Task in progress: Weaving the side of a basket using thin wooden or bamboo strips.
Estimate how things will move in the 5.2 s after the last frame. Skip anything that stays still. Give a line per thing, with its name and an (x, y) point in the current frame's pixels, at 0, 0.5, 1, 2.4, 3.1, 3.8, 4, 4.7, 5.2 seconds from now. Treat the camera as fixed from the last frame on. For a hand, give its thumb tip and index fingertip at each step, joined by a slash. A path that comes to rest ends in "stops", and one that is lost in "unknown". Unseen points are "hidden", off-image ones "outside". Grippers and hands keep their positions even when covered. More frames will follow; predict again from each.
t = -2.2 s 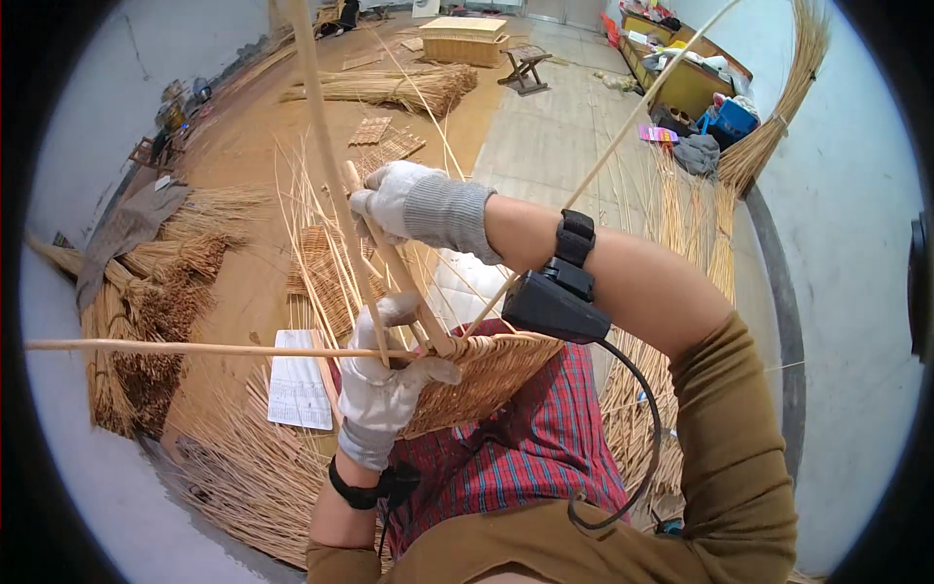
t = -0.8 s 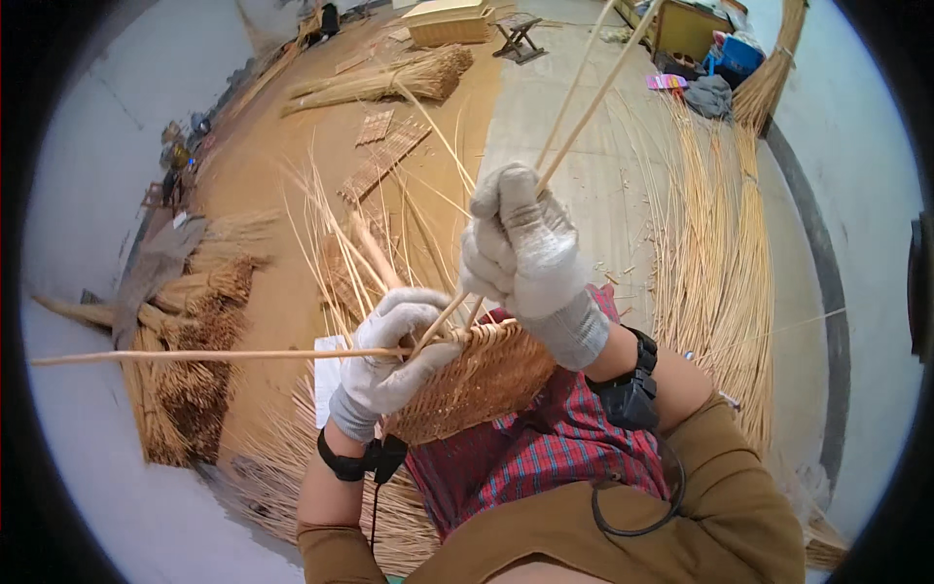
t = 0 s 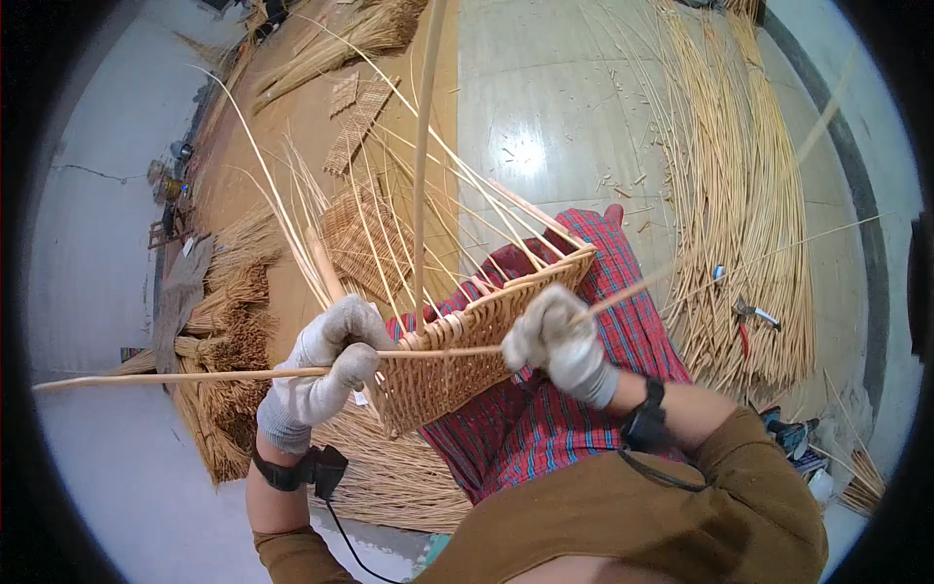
woven wicker basket: (467, 347) (442, 377) (435, 370) (460, 385) (453, 388) (451, 342) (454, 338) (451, 339) (438, 360)
thin willow strip: (591, 311) (625, 230) (658, 161) (227, 461) (277, 339) (572, 274) (611, 265) (602, 211) hidden
left hand: (372, 353)/(377, 355) (355, 377)/(365, 302) (364, 287)/(389, 264) (401, 275)/(410, 260) (412, 272)/(413, 268) (331, 311)/(336, 313) (332, 315)/(321, 327) (318, 310)/(319, 327) (368, 303)/(371, 289)
right hand: (575, 282)/(537, 303) (572, 247)/(539, 266) (579, 196)/(554, 221) (247, 538)/(273, 543) (300, 423)/(306, 412) (649, 288)/(652, 278) (635, 328)/(636, 324) (681, 258)/(691, 248) (640, 191)/(636, 170)

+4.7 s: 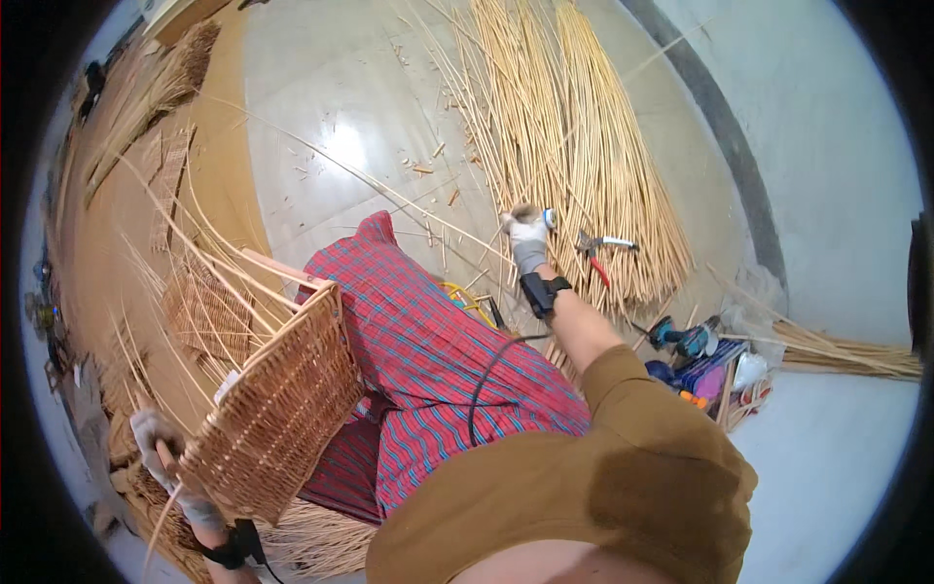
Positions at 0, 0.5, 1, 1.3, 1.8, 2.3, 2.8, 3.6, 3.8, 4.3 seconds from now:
woven wicker basket: (274, 409) (267, 437) (284, 428) (281, 431) (280, 443) (279, 457) (262, 456) (254, 474) (253, 475) (241, 478)
thin willow strip: hidden (264, 100) (146, 572) (145, 555) (114, 518) (119, 532) (74, 440) (88, 291) (90, 301) (94, 309)
left hand: (157, 435)/(169, 447) (191, 408)/(186, 395) (196, 372)/(193, 359) (194, 377)/(193, 364) (198, 396)/(198, 385) (197, 416)/(199, 405) (170, 393)/(173, 386) (204, 436)/(182, 408) (202, 432)/(184, 418) (179, 451)/(184, 433)
right hand: (500, 217)/(509, 204) (282, 253)/(267, 231) (185, 572)/(170, 564) (187, 557)/(171, 550) (195, 530)/(180, 524) (199, 551)/(179, 543) (114, 479)/(100, 467) (123, 391)/(112, 376) (123, 396)/(112, 382) (119, 400)/(110, 389)

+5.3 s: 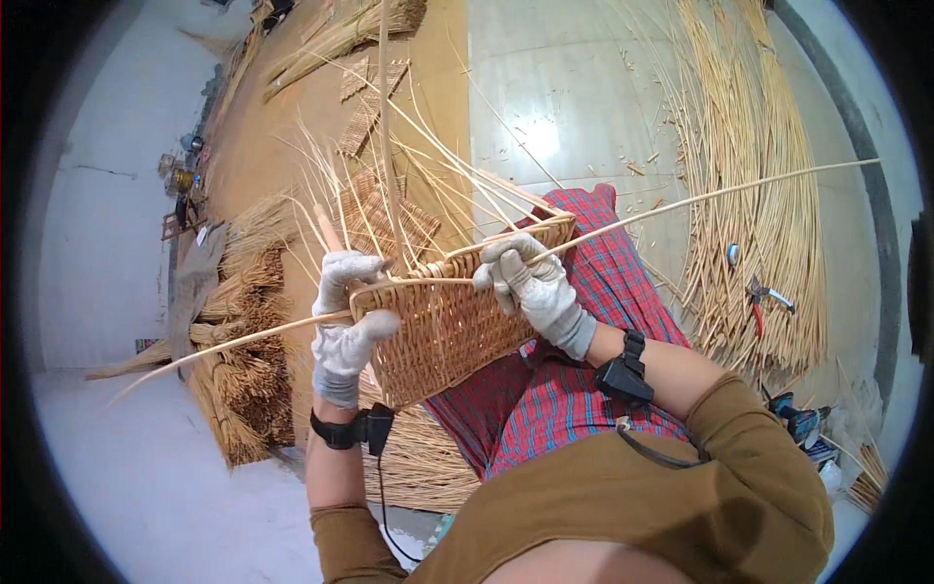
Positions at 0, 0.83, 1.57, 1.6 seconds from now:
woven wicker basket: (445, 324) (468, 288) (473, 315) (471, 316)
thin willow strip: (613, 226) (634, 383) (311, 192) (306, 199)
left hand: (406, 320)/(378, 269) (399, 287)/(381, 283) (409, 302)/(389, 299) (409, 303)/(389, 299)
right hand: (506, 255)/(486, 258) (511, 353)/(489, 353) (386, 290)/(390, 264) (385, 295)/(387, 269)

